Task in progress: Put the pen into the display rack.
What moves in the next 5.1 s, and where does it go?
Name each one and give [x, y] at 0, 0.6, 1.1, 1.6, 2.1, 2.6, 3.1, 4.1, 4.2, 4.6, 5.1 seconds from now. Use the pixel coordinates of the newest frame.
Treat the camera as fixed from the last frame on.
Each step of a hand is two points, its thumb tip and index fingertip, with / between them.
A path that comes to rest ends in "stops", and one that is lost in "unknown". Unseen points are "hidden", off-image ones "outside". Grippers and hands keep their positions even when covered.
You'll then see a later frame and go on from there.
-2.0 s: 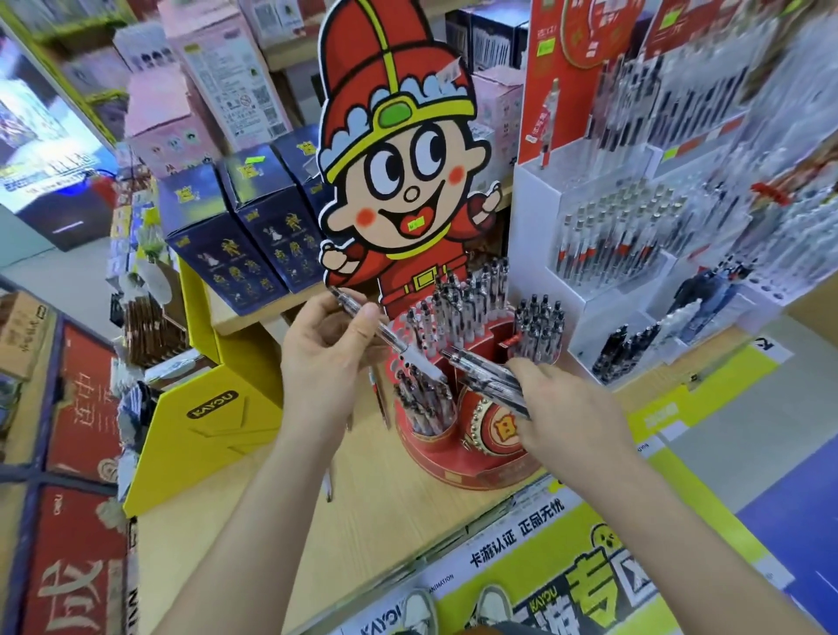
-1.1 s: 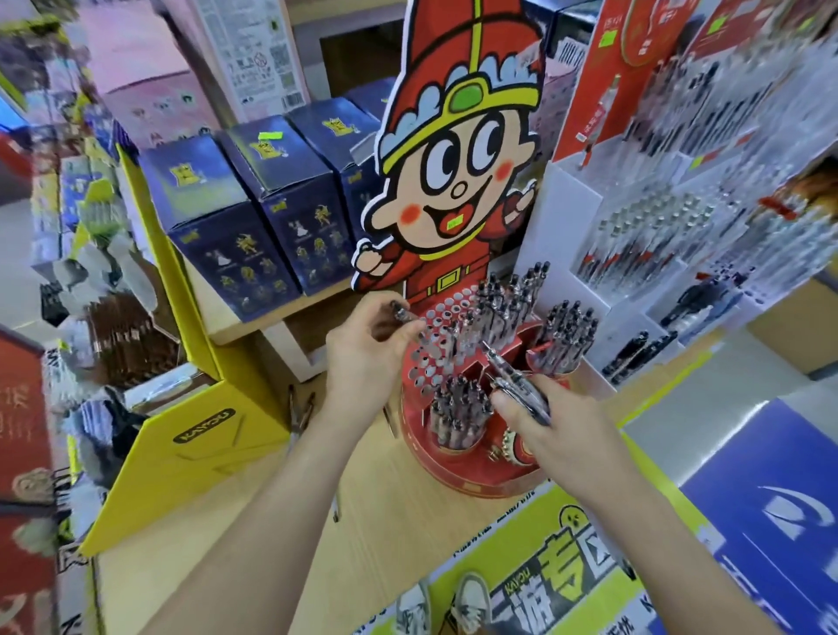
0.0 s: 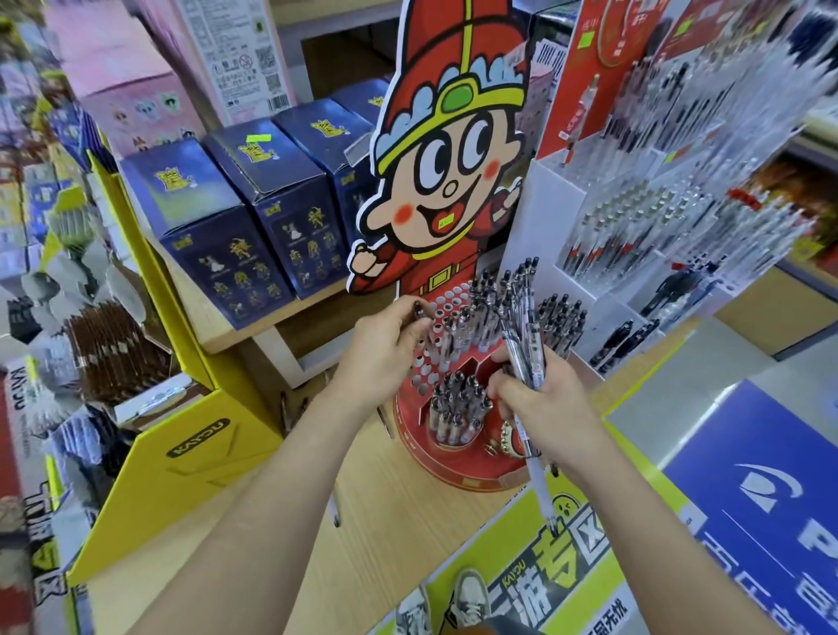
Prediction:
bunch of clear black-capped pens: [524, 356] [520, 347] [514, 325] [517, 312] [546, 331] [569, 341] [552, 351] [536, 360] [533, 362] [519, 363] [550, 359]
clear black-capped pen: [427, 322] [438, 335] [439, 340] hidden hidden hidden hidden hidden hidden hidden hidden
clear black-capped pen: [534, 469] [531, 452] [518, 432] [492, 421] [433, 394] [393, 275] [415, 353] [433, 347] hidden hidden hidden
clear black-capped pen: hidden hidden hidden hidden hidden hidden [521, 367] [492, 374] [487, 376] [478, 390] [381, 328]
left hand: [428, 322]/[435, 317] [424, 334]/[447, 312] [427, 348]/[436, 343] [491, 384]/[466, 320] [434, 391]/[427, 310] [376, 255]/[377, 244] [416, 344]/[409, 325] [427, 345]/[425, 326] [422, 326]/[432, 317] [461, 344]/[466, 337] [358, 306]/[358, 290]
right hand: [496, 380]/[496, 372] [485, 361]/[487, 347] [476, 337]/[478, 330] [467, 321]/[470, 318] [509, 323]/[513, 320] [533, 345]/[537, 347] [516, 371]/[516, 351] [496, 366]/[493, 355] [492, 364]/[491, 350] [482, 358]/[466, 360] [513, 367]/[509, 373]

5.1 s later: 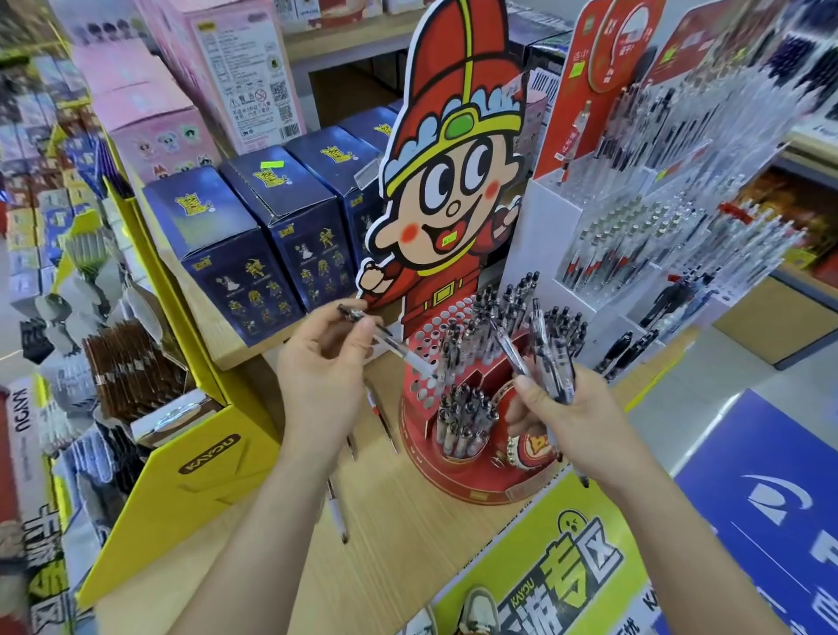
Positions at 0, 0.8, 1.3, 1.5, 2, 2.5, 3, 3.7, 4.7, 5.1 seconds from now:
bunch of clear black-capped pens: [554, 369] [557, 369] [541, 370] [536, 374] [636, 299] [610, 248] [601, 256] [597, 263] [597, 242] [569, 243]
clear black-capped pen: [390, 342] [438, 358] [439, 358] hidden hidden hidden hidden hidden hidden hidden
clear black-capped pen: hidden [518, 387] [497, 375] [486, 367] [503, 279] [565, 251] [547, 289] [549, 293] hidden hidden
clear black-capped pen: hidden hidden hidden hidden hidden [587, 241] [576, 261] [570, 267] [510, 219] [492, 247]
left hand: [368, 321]/[367, 306] [431, 352]/[442, 326] [426, 356]/[447, 326] [419, 319]/[433, 300] [470, 248]/[489, 237] [564, 234]/[563, 222] [552, 281]/[554, 273] [555, 284]/[540, 275] [489, 190]/[489, 179] [477, 228]/[475, 216]
right hand: [518, 377]/[514, 384] [520, 372]/[515, 375] [496, 381]/[498, 369] [494, 380]/[493, 367] [620, 270]/[588, 302] [594, 258]/[587, 270] [584, 265]/[577, 265] [579, 269]/[574, 274] [573, 240]/[553, 239] [541, 241]/[531, 228]

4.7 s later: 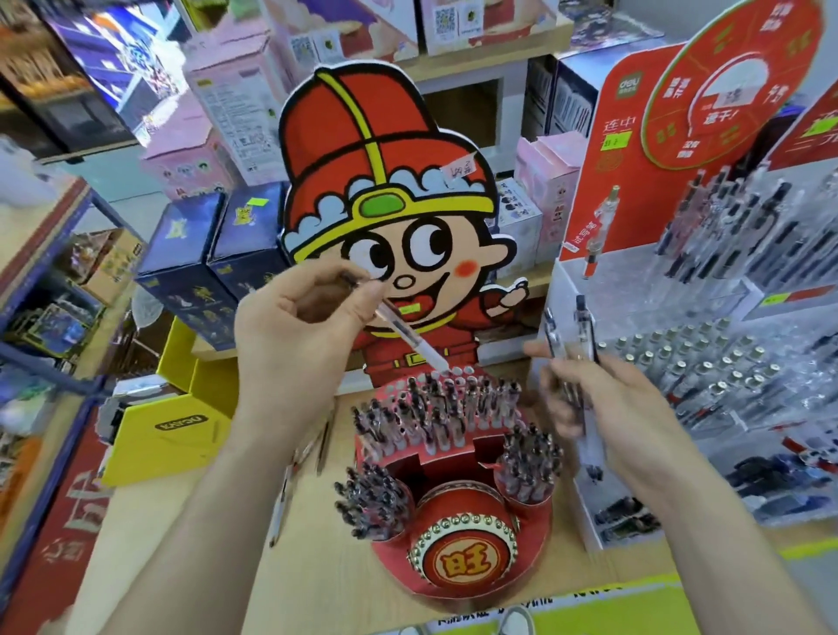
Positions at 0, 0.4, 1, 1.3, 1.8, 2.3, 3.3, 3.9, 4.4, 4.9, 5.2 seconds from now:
bunch of clear black-capped pens: [580, 373] [527, 363] [546, 370] [546, 380] [564, 391] [551, 403] hidden hidden hidden hidden hidden
clear black-capped pen: [398, 325] [395, 344] [439, 378] [449, 387] [454, 396] hidden hidden hidden hidden hidden hidden
clear black-capped pen: hidden [512, 360] [533, 361] [533, 372] [548, 387] [527, 409] [261, 398] [329, 455] [349, 442] [351, 446] hidden
clear black-capped pen: hidden hidden hidden hidden hidden [560, 392] [419, 420] [376, 443] [351, 449] [357, 435] [307, 434]
left hand: [382, 286]/[377, 275] [387, 318]/[383, 306] [446, 351]/[455, 347] [455, 356]/[453, 356] [456, 364]/[441, 384] [451, 349]/[450, 373] [226, 369]/[231, 359] [332, 436]/[330, 427] [365, 439]/[357, 423] [353, 452]/[358, 420] [298, 412]/[316, 380]
right hand: [549, 358]/[522, 349] [496, 348]/[484, 330] [516, 354]/[501, 336] [514, 364]/[499, 350] [529, 375]/[514, 360] [514, 385]/[501, 380] [407, 391]/[395, 368] [383, 412]/[369, 392] [343, 421]/[363, 391] [371, 400]/[371, 385] [318, 410]/[330, 386]

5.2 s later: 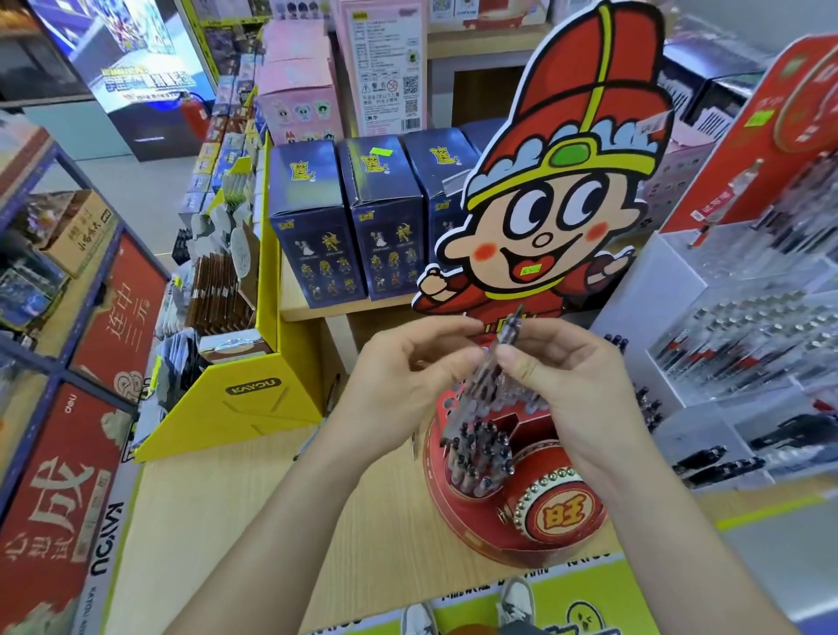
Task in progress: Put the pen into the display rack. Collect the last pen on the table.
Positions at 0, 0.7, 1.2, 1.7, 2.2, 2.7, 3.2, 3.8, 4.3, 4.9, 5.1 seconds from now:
clear black-capped pen: [482, 377] [433, 383] [461, 397] hidden hidden hidden hidden hidden hidden hidden hidden
bunch of assorted pens: [329, 436] [329, 436] [329, 436] [329, 436] [329, 436] [332, 428] [304, 477] [307, 464] [305, 475] [275, 466] [304, 477]
clear pen with red band: [400, 406] [400, 406] [400, 406] [400, 406] [400, 406] [391, 401] [374, 456] [349, 485] [334, 468] [380, 463] [404, 461]
clear pen with red band: [378, 408] [378, 408] [378, 408] [378, 408] [378, 408] [372, 406] [365, 455] [341, 484] [320, 480] hidden hidden
left hand: [482, 353]/[485, 326] [431, 372]/[422, 339] [455, 391]/[471, 356] [442, 396]/[455, 373] [355, 484]/[330, 431] [325, 482]/[325, 440] [288, 523]/[275, 516] [288, 496]/[291, 445] [307, 482]/[325, 457] [274, 571]/[308, 447] [277, 472]/[273, 399]
right hand: [494, 354]/[500, 332] [480, 389]/[471, 374] [487, 399]/[484, 368] [512, 375]/[504, 333] [372, 470]/[381, 420] [375, 428]/[381, 420] [378, 485]/[388, 467] [336, 513]/[350, 520] [316, 480]/[301, 486] [271, 455]/[283, 434] [282, 479]/[296, 445]

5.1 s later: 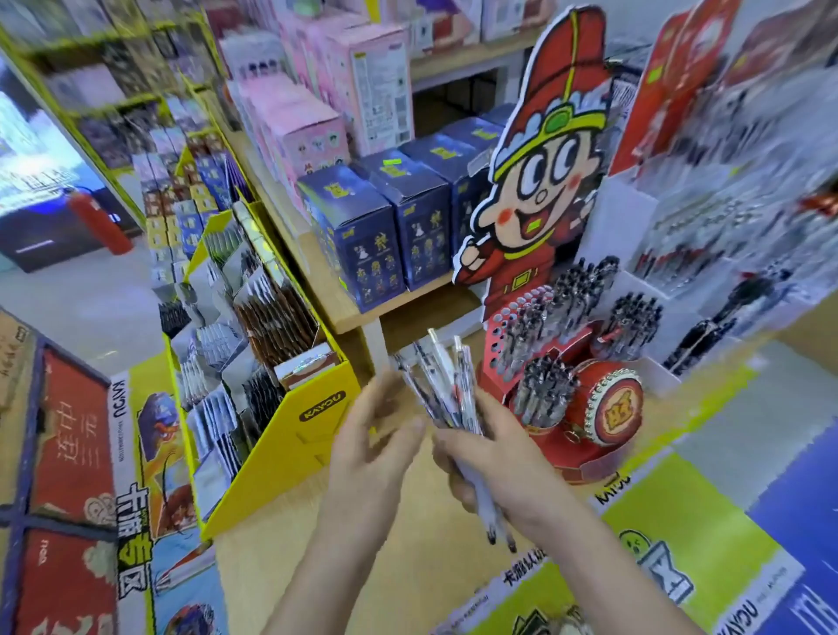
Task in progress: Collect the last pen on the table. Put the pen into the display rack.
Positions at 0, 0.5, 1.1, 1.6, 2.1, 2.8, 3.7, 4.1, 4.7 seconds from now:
bunch of assorted pens: [456, 419] [737, 396] outside outside outside outside outside outside outside
clear pen with red band: [578, 386] outside outside outside outside outside hidden hidden hidden
clear pen with red band: hidden hidden outside [811, 251] hidden hidden hidden hidden [767, 235]
left hand: [438, 418]/[407, 366] [565, 260]/[579, 274] [813, 227]/[823, 225] [716, 212]/[722, 202] [711, 225]/[699, 218] [704, 222]/[692, 216] [748, 220]/[722, 216] [718, 218]/[711, 225] [746, 206]/[742, 209]
right hand: [430, 435]/[424, 408] [653, 449]/[639, 411] outside [788, 263]/[784, 272] [793, 254]/[757, 245] [819, 246]/[739, 251] [796, 245]/[778, 257] [773, 250]/[763, 248] [792, 258]/[745, 238]

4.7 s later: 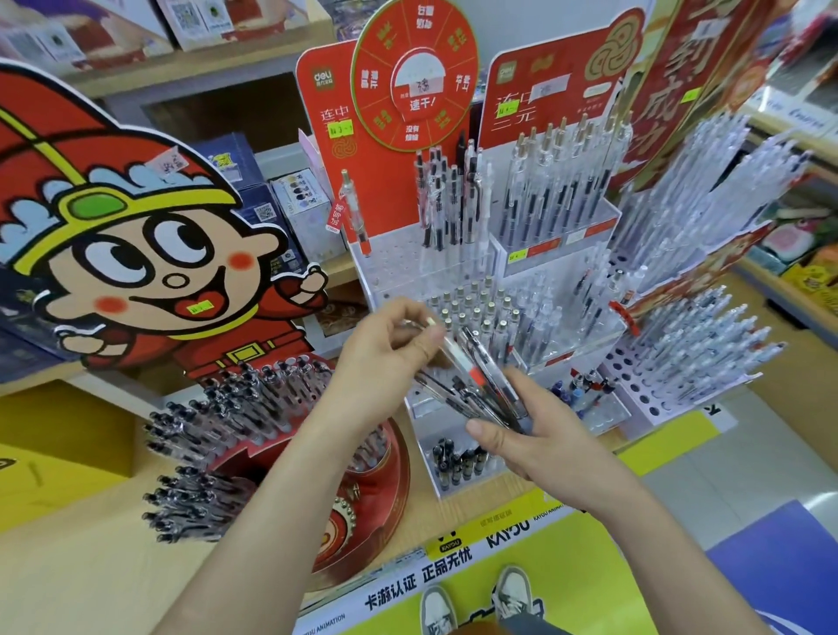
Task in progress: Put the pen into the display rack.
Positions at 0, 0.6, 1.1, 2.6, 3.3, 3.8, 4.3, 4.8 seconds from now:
bunch of assorted pens: [491, 393] [563, 398] [560, 395] [548, 392] [579, 390] [569, 391] [556, 385] [547, 381]
clear pen with red band: [471, 371] [436, 342] [449, 352] hidden hidden hidden hidden hidden
clear pen with red band: hidden [569, 401] [565, 398] [552, 384] [403, 317] [430, 364] [440, 360] [439, 362]
left hand: [443, 328]/[440, 331] [431, 319]/[427, 313] [449, 332]/[445, 325] [439, 304]/[452, 303] [360, 274]/[367, 255] [426, 347]/[424, 334] [451, 339]/[439, 338] [457, 349]/[430, 349]
right hand: [464, 420]/[468, 361] [542, 408]/[542, 403] [535, 406]/[537, 397] [523, 411]/[531, 407] [558, 400]/[581, 423] [549, 392]/[551, 423] [537, 400]/[546, 419] [522, 390]/[529, 409]

